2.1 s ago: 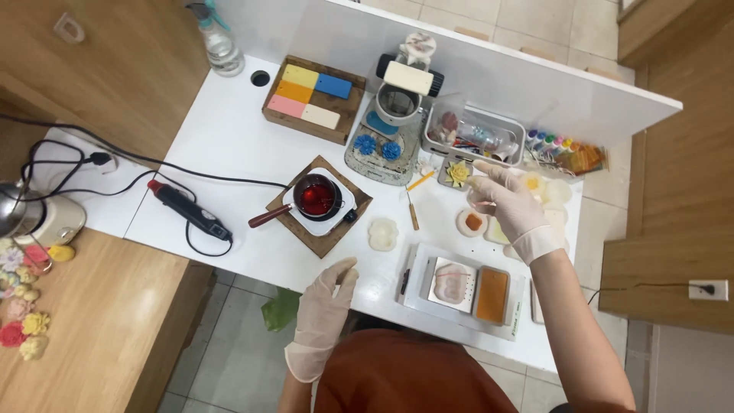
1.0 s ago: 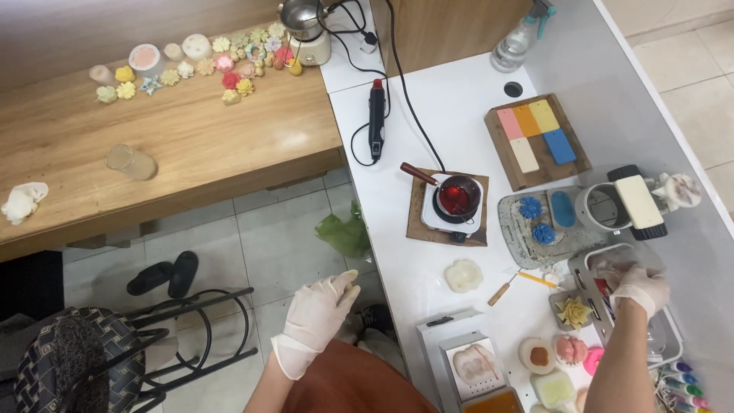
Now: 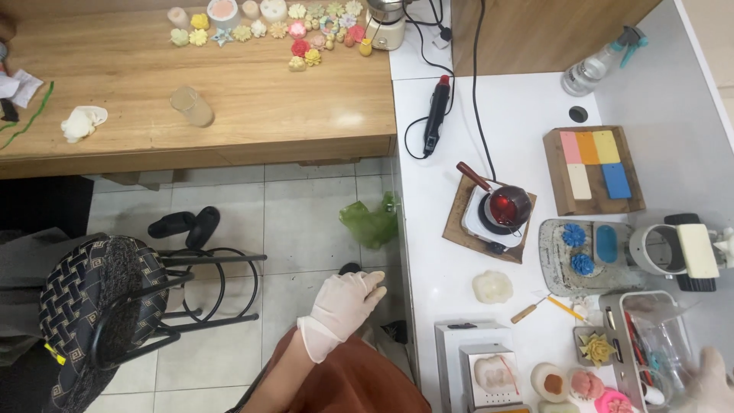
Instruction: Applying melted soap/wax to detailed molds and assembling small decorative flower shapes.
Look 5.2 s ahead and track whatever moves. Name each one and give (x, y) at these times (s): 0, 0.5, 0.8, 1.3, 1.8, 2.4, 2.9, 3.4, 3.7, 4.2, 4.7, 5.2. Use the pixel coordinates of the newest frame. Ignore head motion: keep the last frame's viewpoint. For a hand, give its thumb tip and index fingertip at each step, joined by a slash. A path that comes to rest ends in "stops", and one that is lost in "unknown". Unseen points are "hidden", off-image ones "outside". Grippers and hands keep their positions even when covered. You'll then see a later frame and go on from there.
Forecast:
red wax flower: (300, 47) (300, 47) (300, 47) (300, 47) (300, 47) (300, 47) (300, 47) outside outside outside (320, 21) (415, 217)
left hand: (383, 289)/(379, 275) (356, 244)/(352, 236) (301, 190)/(296, 185) (291, 168)/(286, 165) (292, 134)/(286, 129) (290, 112)/(288, 112) (273, 1)/(248, 2) (271, 4)/outside outside outside (315, 9)/outside (395, 151)/(430, 179)
right hand: (706, 354)/(713, 362) (627, 302)/(629, 297) (470, 200)/(464, 195) (404, 207)/(400, 202) (377, 179)/(371, 176) (371, 168)/(365, 166) (384, 226)/(378, 226) (393, 248)/(384, 245) (390, 259)/(381, 255) (390, 262)/(382, 258) (366, 176)/(361, 179) (377, 227)/(462, 232)

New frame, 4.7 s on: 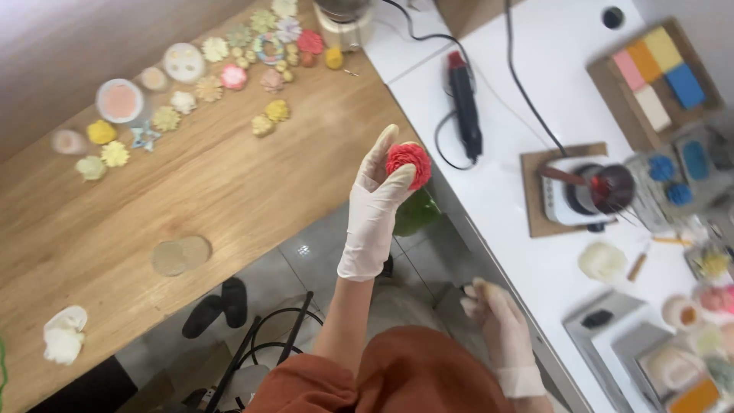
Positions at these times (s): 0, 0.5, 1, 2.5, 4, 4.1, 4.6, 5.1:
red wax flower: (407, 165) (618, 376) outside (497, 295) (429, 199) (422, 195) (378, 198) (375, 201)
small pale yellow wax figure: (263, 125) (263, 125) (263, 125) (263, 125) (263, 125) (263, 125) (263, 125) (228, 127)
left hand: (411, 169)/(388, 129) (660, 401)/(658, 362) outside (475, 306)/(494, 282) (339, 172)/(355, 172) (339, 169)/(346, 171) (300, 127)/(258, 98) (262, 124)/(232, 98)
right hand: (495, 292)/(477, 283) outside outside (506, 352)/(526, 288) (404, 239)/(422, 176) (399, 234)/(415, 171) (353, 236)/(354, 173) (352, 238)/(351, 176)

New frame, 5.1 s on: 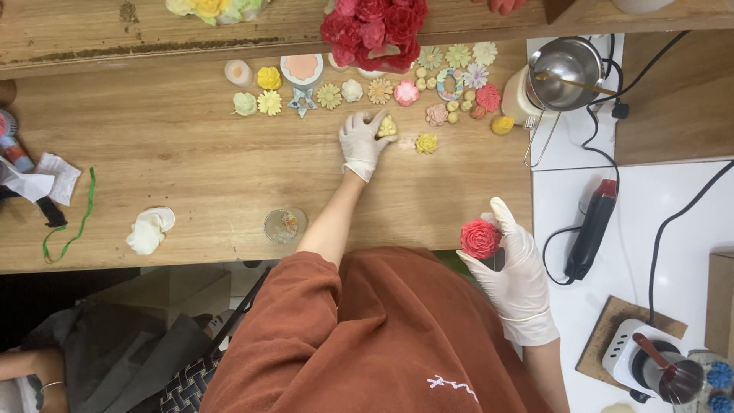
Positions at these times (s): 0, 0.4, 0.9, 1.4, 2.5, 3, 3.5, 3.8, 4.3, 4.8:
red wax flower: (479, 239) (475, 239) (473, 239) (474, 239) (470, 250) (473, 256) (477, 249) (473, 251) (473, 256) (483, 274)
yellow wax flower: (427, 143) (427, 143) (427, 143) (427, 143) (403, 131) (408, 116) stops
left hand: (396, 140)/(386, 110) (395, 142)/(382, 112) (409, 149)/(384, 107) (379, 131)/(374, 106) (415, 143)/(392, 118) (419, 189)/(415, 185) (465, 211)/(487, 233) (462, 219)/(481, 237) (454, 223)/(477, 240) (458, 239)/(486, 254)
right hand: (461, 255)/(499, 201) (459, 257)/(491, 202) (458, 258)/(487, 202) (459, 258)/(485, 202) (458, 270)/(478, 214) (460, 274)/(478, 220) (464, 264)/(492, 216) (463, 268)/(486, 218) (462, 275)/(485, 223) (470, 294)/(493, 241)

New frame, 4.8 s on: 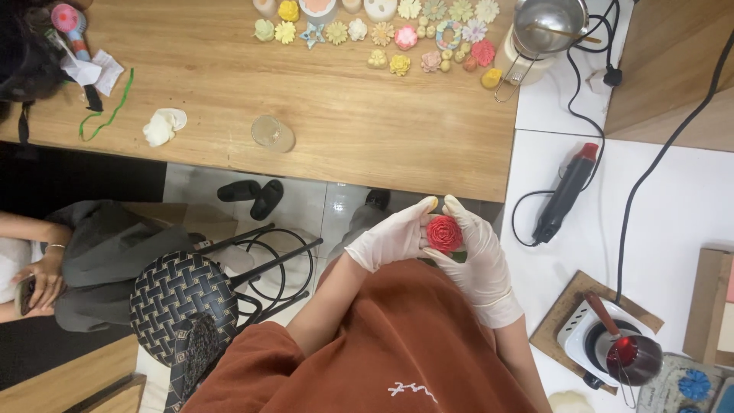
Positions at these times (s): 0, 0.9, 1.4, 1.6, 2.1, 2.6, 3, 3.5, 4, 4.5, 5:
red wax flower: (444, 234) (439, 229) (378, 169) (352, 148) (336, 108) (336, 100) (342, 107) (371, 160) (441, 256) (554, 409) outside
left hand: (427, 198)/(455, 216) (417, 199)/(454, 217) (353, 159)/(383, 151) (324, 140)/(354, 130) (313, 103)/(337, 92) (310, 94)/(336, 84) (308, 100)/(344, 98) (330, 149)/(370, 146) (397, 232)/(447, 239) (521, 343)/(575, 397) outside
right hand: (426, 251)/(452, 199) (431, 260)/(466, 199) (442, 252)/(476, 194) (437, 244)/(470, 187) (401, 199)/(424, 143) (385, 194)/(396, 139) (382, 197)/(391, 139) (406, 253)/(423, 197) (450, 312)/(505, 277) outside outside

